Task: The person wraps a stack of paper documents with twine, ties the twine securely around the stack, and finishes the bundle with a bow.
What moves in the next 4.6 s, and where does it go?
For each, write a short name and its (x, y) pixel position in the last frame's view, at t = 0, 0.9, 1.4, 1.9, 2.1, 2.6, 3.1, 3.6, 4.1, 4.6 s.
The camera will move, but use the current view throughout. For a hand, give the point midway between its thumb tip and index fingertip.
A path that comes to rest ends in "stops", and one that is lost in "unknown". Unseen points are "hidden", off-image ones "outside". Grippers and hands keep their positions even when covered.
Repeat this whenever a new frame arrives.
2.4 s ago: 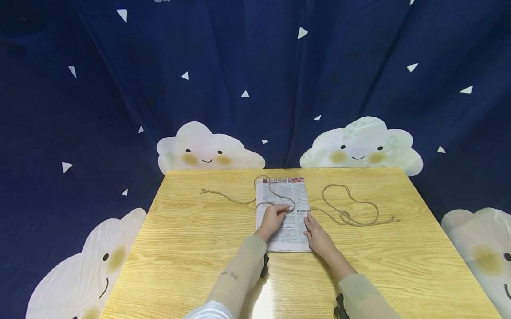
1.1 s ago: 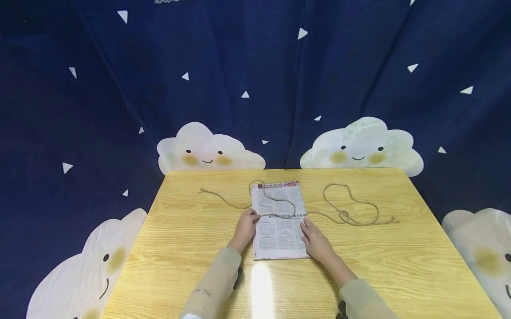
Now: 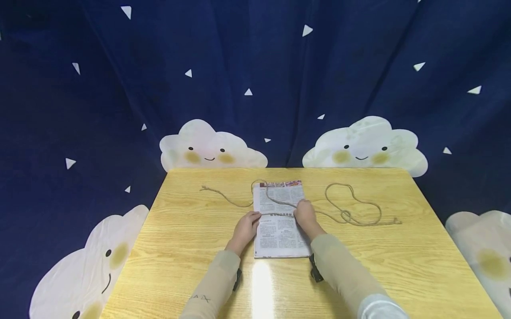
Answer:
right hand: (301, 207) (350, 196) (375, 192) (356, 179) (334, 180) (321, 196) (379, 219) (386, 227) unknown

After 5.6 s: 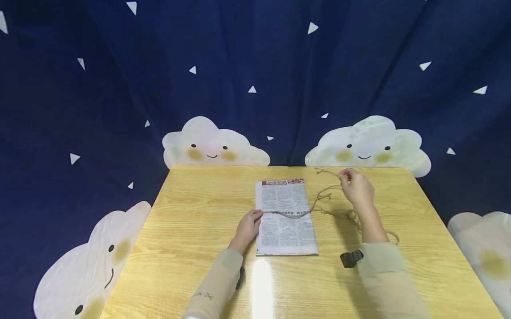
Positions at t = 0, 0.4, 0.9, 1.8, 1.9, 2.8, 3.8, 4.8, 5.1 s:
left hand: (264, 215) (264, 215) (264, 215) (264, 215) (264, 215) (282, 220) (240, 217) (225, 211) (256, 208)
right hand: (343, 175) (307, 190) (303, 200) (285, 209) (287, 206) (327, 197) (345, 194) (351, 198) (333, 197)

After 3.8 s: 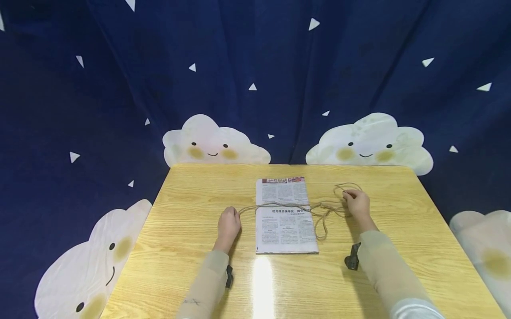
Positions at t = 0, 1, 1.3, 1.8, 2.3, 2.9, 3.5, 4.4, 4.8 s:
left hand: (240, 215) (225, 210) (256, 206) (265, 208) (251, 208) (230, 207) (233, 204) (262, 209) (252, 209)
right hand: (346, 192) (352, 197) (334, 196) (324, 211) (328, 207) (333, 209) (332, 211) (319, 210) (326, 207)

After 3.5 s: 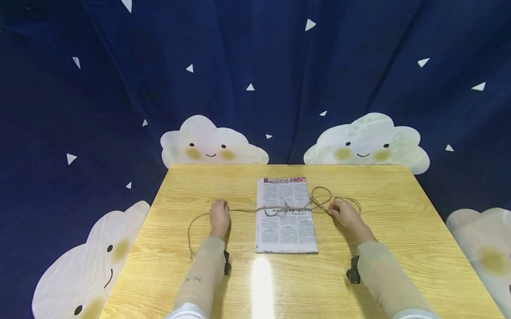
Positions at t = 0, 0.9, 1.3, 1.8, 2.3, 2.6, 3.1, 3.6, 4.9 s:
left hand: (231, 205) (261, 209) (251, 209) (241, 205) (244, 204) (262, 207) (269, 214) (251, 206) (267, 209)
right hand: (331, 211) (318, 210) (324, 206) (328, 208) (330, 211) (323, 209) (321, 208) (326, 205) (316, 207)

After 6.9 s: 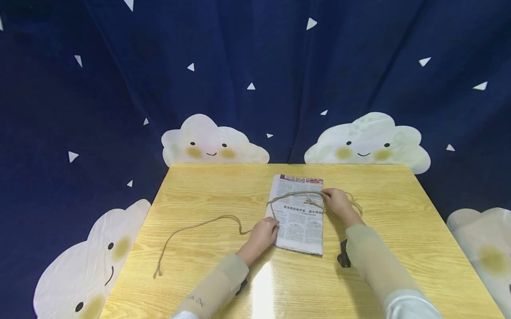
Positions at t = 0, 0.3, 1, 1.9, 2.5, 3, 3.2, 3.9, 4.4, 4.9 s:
left hand: (279, 224) (285, 237) (276, 228) (263, 205) (260, 203) (251, 203) (247, 203) (253, 201) (264, 207) (264, 208)
right hand: (324, 193) (320, 194) (325, 202) (319, 229) (318, 219) (340, 202) (341, 203) (336, 207) (310, 235) (335, 228)

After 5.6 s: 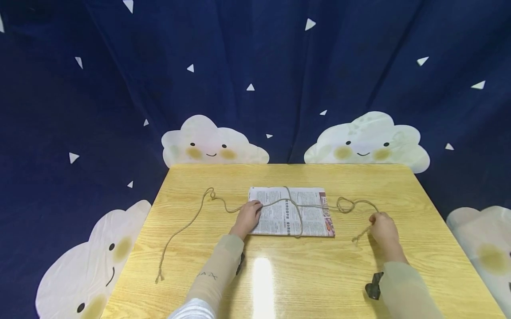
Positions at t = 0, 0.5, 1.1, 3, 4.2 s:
stack of folded newspapers: (290, 212) (289, 211) (290, 213) (290, 216) (296, 193)
length of brown twine: (293, 202) (293, 202) (294, 204) (293, 208) (298, 188)
right hand: (372, 223) (317, 206) (320, 207) (331, 219) (339, 198)

